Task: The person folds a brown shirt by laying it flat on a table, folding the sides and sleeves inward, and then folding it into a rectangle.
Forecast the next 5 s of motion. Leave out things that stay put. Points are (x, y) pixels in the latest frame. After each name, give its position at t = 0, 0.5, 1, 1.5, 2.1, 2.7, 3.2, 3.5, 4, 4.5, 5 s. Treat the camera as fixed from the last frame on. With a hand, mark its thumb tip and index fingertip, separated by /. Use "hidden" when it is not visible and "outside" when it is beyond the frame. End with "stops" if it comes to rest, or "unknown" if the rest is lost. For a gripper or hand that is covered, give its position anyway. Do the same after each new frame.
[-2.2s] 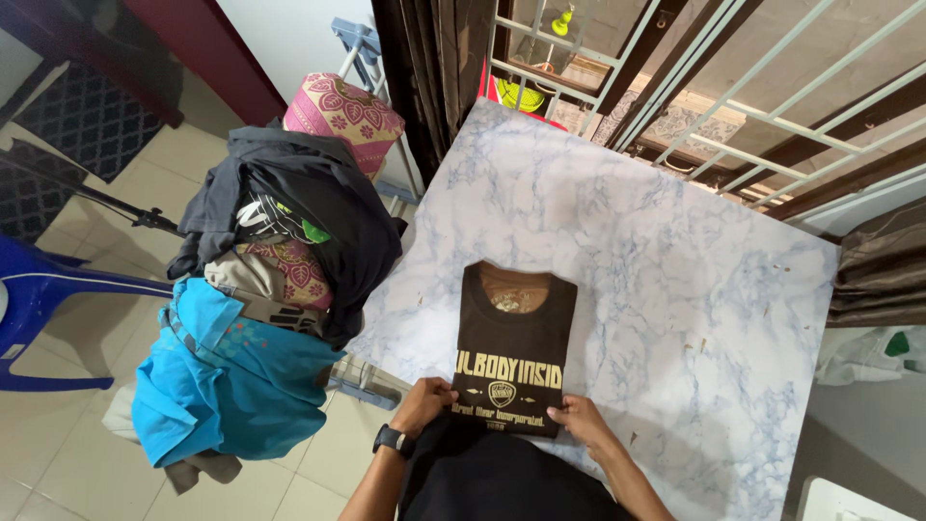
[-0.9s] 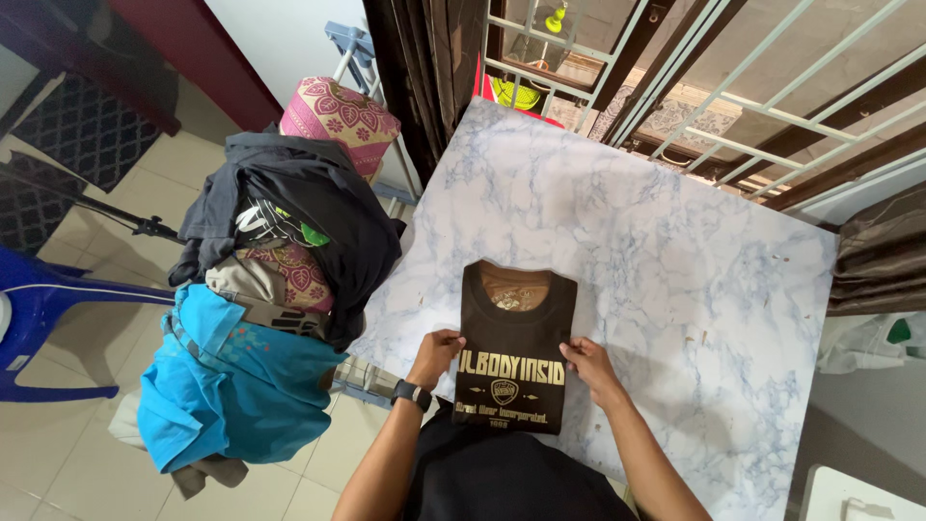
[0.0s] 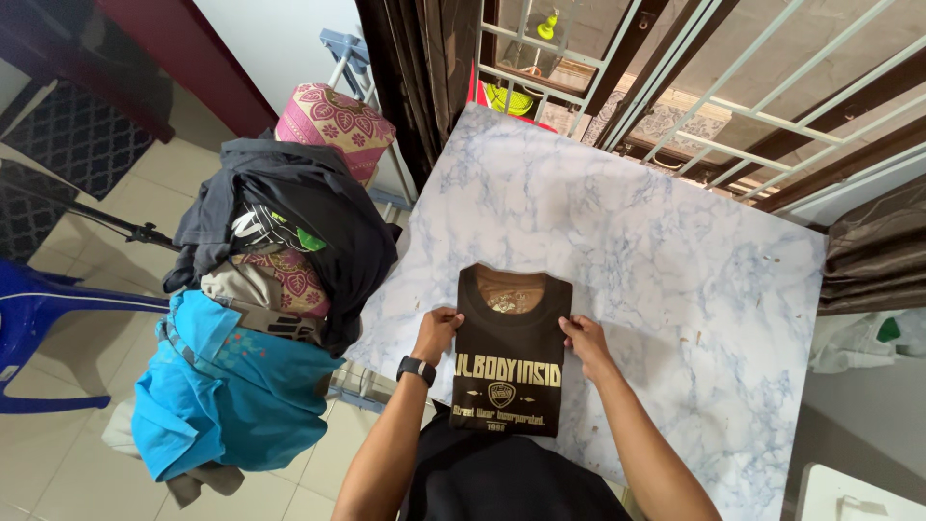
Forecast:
brown printed T-shirt: (511, 352) (510, 352) (512, 356) (512, 351) (513, 351) (512, 348) (513, 340) (516, 328) stops
left hand: (462, 317)/(462, 319) (463, 304)/(461, 306) (467, 284)/(465, 290) (490, 281)/(473, 257) (506, 289)/(497, 261) (494, 324)/(478, 296) (487, 299)/(475, 272) (494, 297)/(484, 267) (496, 342)/(489, 313) stops
right hand: (560, 321)/(560, 325) (559, 309)/(562, 316) (561, 300)/(564, 306) (536, 299)/(554, 276) (517, 306)/(519, 282) (505, 322)/(515, 291) (499, 320)/(505, 291) (503, 307)/(509, 280) (505, 302)/(512, 274) (509, 353)/(515, 324) (541, 337)/(549, 312)

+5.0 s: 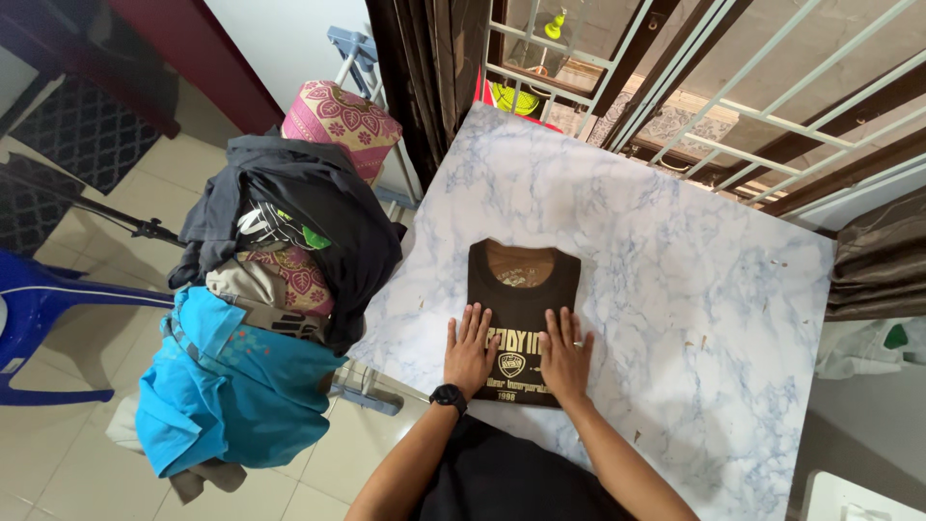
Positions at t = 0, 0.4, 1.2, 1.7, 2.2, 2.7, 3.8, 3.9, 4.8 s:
left hand: (496, 339)/(485, 310) (507, 387)/(506, 351) (491, 387)/(487, 354) (498, 377)/(502, 354) (510, 336)/(509, 309) (514, 335)/(513, 309) (500, 353)/(485, 320) (510, 357)/(498, 317) (471, 329)/(482, 321)
right hand: (543, 337)/(551, 311) (532, 377)/(544, 344) (509, 393)/(516, 358) (517, 377)/(516, 354) (513, 377)/(516, 356) (519, 376)/(520, 355) (512, 329)/(522, 311) (500, 313)/(525, 292) (548, 295)/(540, 280)

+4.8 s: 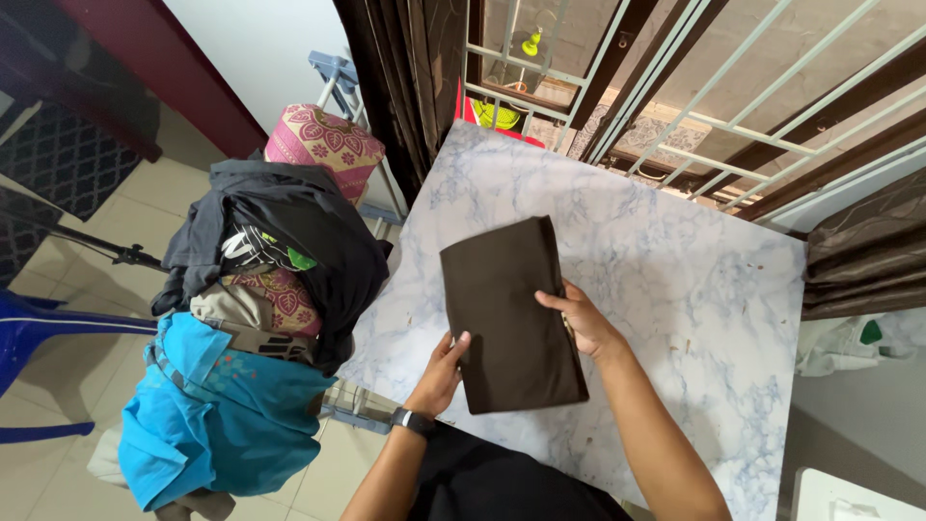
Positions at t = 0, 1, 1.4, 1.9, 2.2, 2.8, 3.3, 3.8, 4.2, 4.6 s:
brown printed T-shirt: (512, 316) (509, 348) stops
left hand: (464, 339)/(474, 332) (466, 317)/(451, 306) (471, 285)/(459, 287) (473, 284)/(462, 286) (476, 286)/(464, 286) (475, 324)/(459, 301) (474, 333)/(464, 313) (474, 334)/(465, 316) (473, 333)/(464, 315) (474, 316)/(465, 296)
right hand: (538, 304)/(530, 289) (557, 334)/(566, 325) (547, 309)/(560, 297) (543, 323)/(564, 306) (515, 345)/(565, 301) (516, 350)/(521, 339) (515, 349)/(518, 340) (515, 346)/(518, 341) (521, 343)/(522, 341) (524, 330)/(525, 333)

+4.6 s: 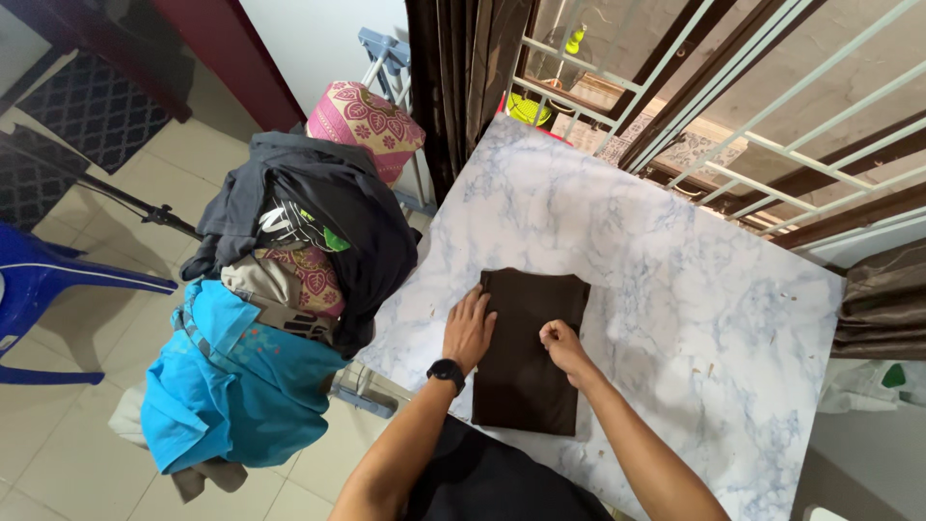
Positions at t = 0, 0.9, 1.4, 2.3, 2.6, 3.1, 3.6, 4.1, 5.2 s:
left hand: (492, 316)/(485, 295) (502, 311)/(500, 281) (502, 311)/(499, 281) (501, 311)/(496, 278) (503, 297)/(495, 263) (509, 299)/(503, 277) (519, 362)/(521, 348) (495, 372)/(516, 364) (503, 288)/(505, 259)
right hand: (540, 334)/(540, 337) (521, 284)/(552, 254) (529, 323)/(536, 322) (507, 374)/(512, 345) (508, 374)/(513, 346) (508, 375)/(512, 349) (511, 378)/(518, 356) (521, 375)/(523, 358) (546, 302)/(558, 274)

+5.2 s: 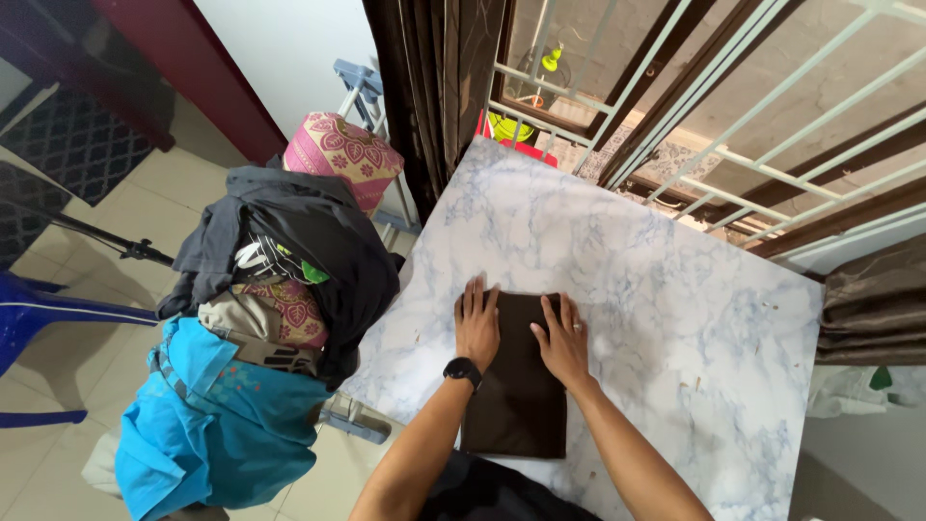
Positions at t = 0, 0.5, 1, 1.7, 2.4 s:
left hand: (492, 313)/(493, 283) (499, 312)/(495, 285) (499, 311)/(495, 284) (498, 312)/(494, 285) (486, 342)/(477, 310)

